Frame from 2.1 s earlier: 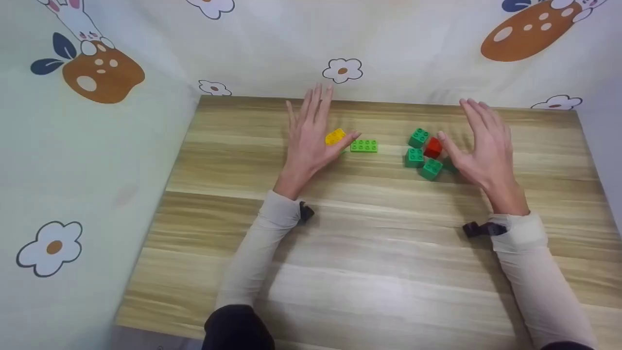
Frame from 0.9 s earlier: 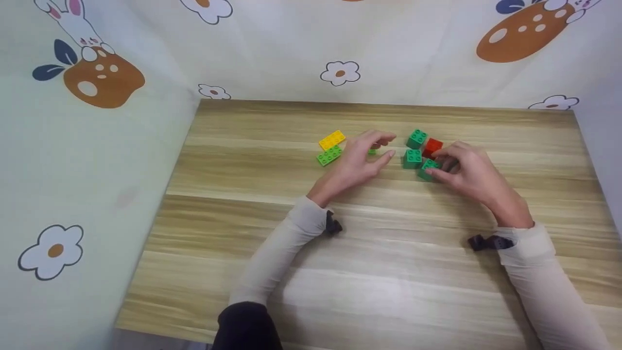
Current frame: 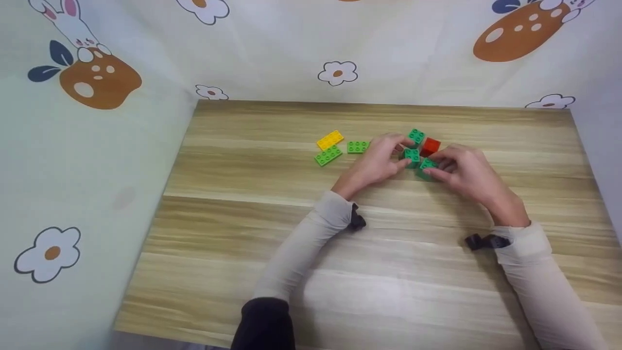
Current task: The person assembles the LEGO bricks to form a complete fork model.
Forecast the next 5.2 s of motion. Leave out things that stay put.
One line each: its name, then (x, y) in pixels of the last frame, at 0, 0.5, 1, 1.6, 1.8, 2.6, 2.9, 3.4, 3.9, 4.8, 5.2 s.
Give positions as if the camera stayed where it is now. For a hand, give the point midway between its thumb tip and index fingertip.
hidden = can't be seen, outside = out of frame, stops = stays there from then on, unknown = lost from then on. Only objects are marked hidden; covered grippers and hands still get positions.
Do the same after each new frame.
green square brick: (411, 157) (412, 158) (394, 159) (381, 173) (380, 175) stops
green square brick: (427, 168) (426, 168) (426, 169) (424, 170) (422, 171) (402, 161) (387, 166) stops
left hand: (409, 156) (407, 160) (391, 162) (377, 175) stops
right hand: (422, 170) (421, 170) (422, 171) (419, 174) (416, 175) (399, 166) (384, 171) (378, 172) (379, 168) (377, 173) (378, 173)

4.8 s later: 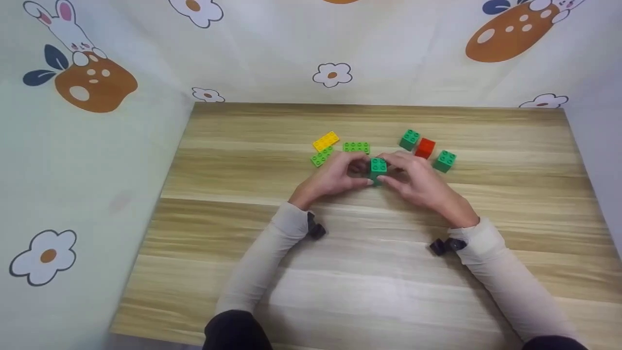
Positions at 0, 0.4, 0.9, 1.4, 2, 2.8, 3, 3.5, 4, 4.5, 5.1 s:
green square brick: (375, 180) (376, 179) (377, 179) (377, 180) (376, 180) (377, 158) (378, 143) (377, 138) stops
green square brick: (378, 167) (378, 168) (378, 168) (378, 168) (378, 168) (382, 146) (382, 131) (379, 126) stops
left hand: (369, 177) (372, 177) (374, 176) (375, 179) (374, 178) (332, 160) (328, 162) (327, 165) stops
right hand: (372, 173) (373, 174) (372, 174) (374, 174) (375, 176) (379, 151) (379, 137) (378, 131) (375, 128) (368, 138) (359, 158)

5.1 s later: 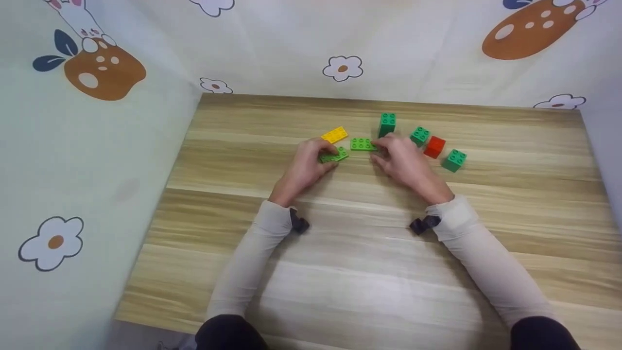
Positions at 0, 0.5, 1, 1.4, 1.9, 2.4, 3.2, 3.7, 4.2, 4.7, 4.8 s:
green square brick: (454, 160) (454, 160) (454, 160) (454, 160) (454, 160) (455, 160) (456, 159) (445, 163) (420, 164) (402, 171) (401, 170)
lime green flat plate: (334, 155) (334, 155) (345, 163) (357, 168) (361, 170) stops
lime green flat plate: (364, 144) (367, 153) (378, 164) (388, 173) stops
left hand: (333, 162) (333, 163) (345, 168) (357, 173) stops
right hand: (367, 154) (369, 164) (381, 173) (389, 178) (389, 177) (406, 162) (443, 159) (433, 167) (410, 166) (393, 171) (392, 171)

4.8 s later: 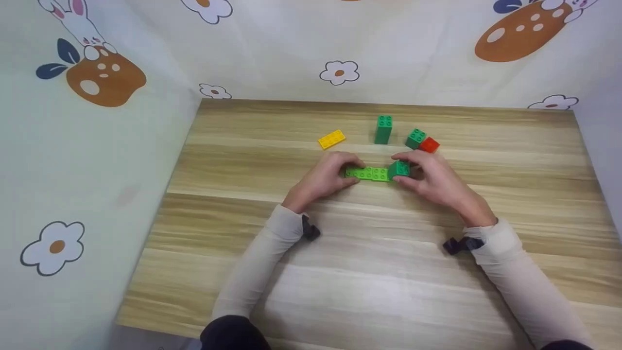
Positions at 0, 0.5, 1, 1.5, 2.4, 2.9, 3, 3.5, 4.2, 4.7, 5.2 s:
red square brick: (429, 145) (429, 145) (429, 145) (429, 145) (429, 145) (429, 145) (429, 145) (429, 145) (429, 145) (426, 150) (412, 142)
right hand: (390, 173) (387, 175) (386, 175) (386, 177) (385, 176) (385, 175) (385, 175) (384, 169) (424, 146) (425, 154) (410, 146)

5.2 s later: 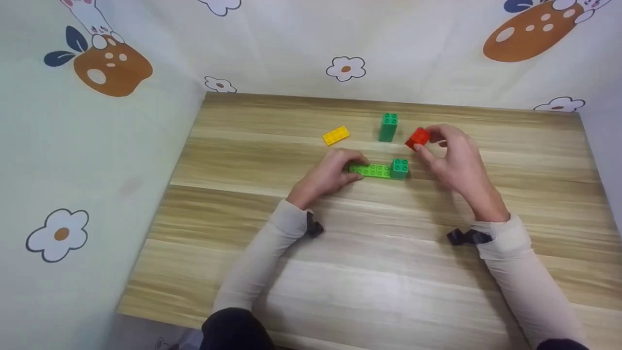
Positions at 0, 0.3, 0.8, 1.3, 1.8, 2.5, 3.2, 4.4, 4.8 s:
red square brick: (418, 139) (392, 148) (382, 162) (380, 166) stops
right hand: (415, 144) (392, 152) (379, 167) (376, 170) (373, 169) (373, 171) (372, 171) (419, 138) (421, 137)

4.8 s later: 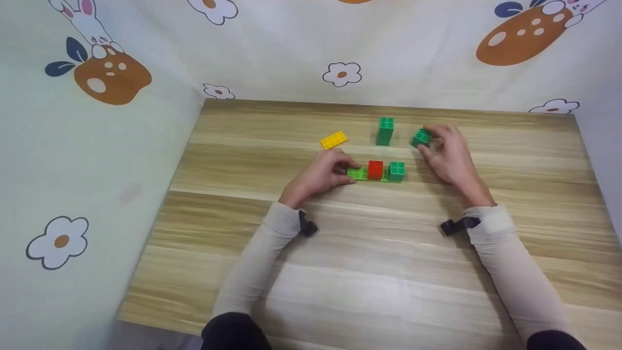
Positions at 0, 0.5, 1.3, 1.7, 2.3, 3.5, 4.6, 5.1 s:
green square brick: (421, 138) (417, 142) (399, 137) (379, 148) (359, 162) (356, 169) stops
right hand: (417, 140) (414, 141) (397, 137) (376, 148) (356, 164) (352, 170) (350, 171) (366, 166)

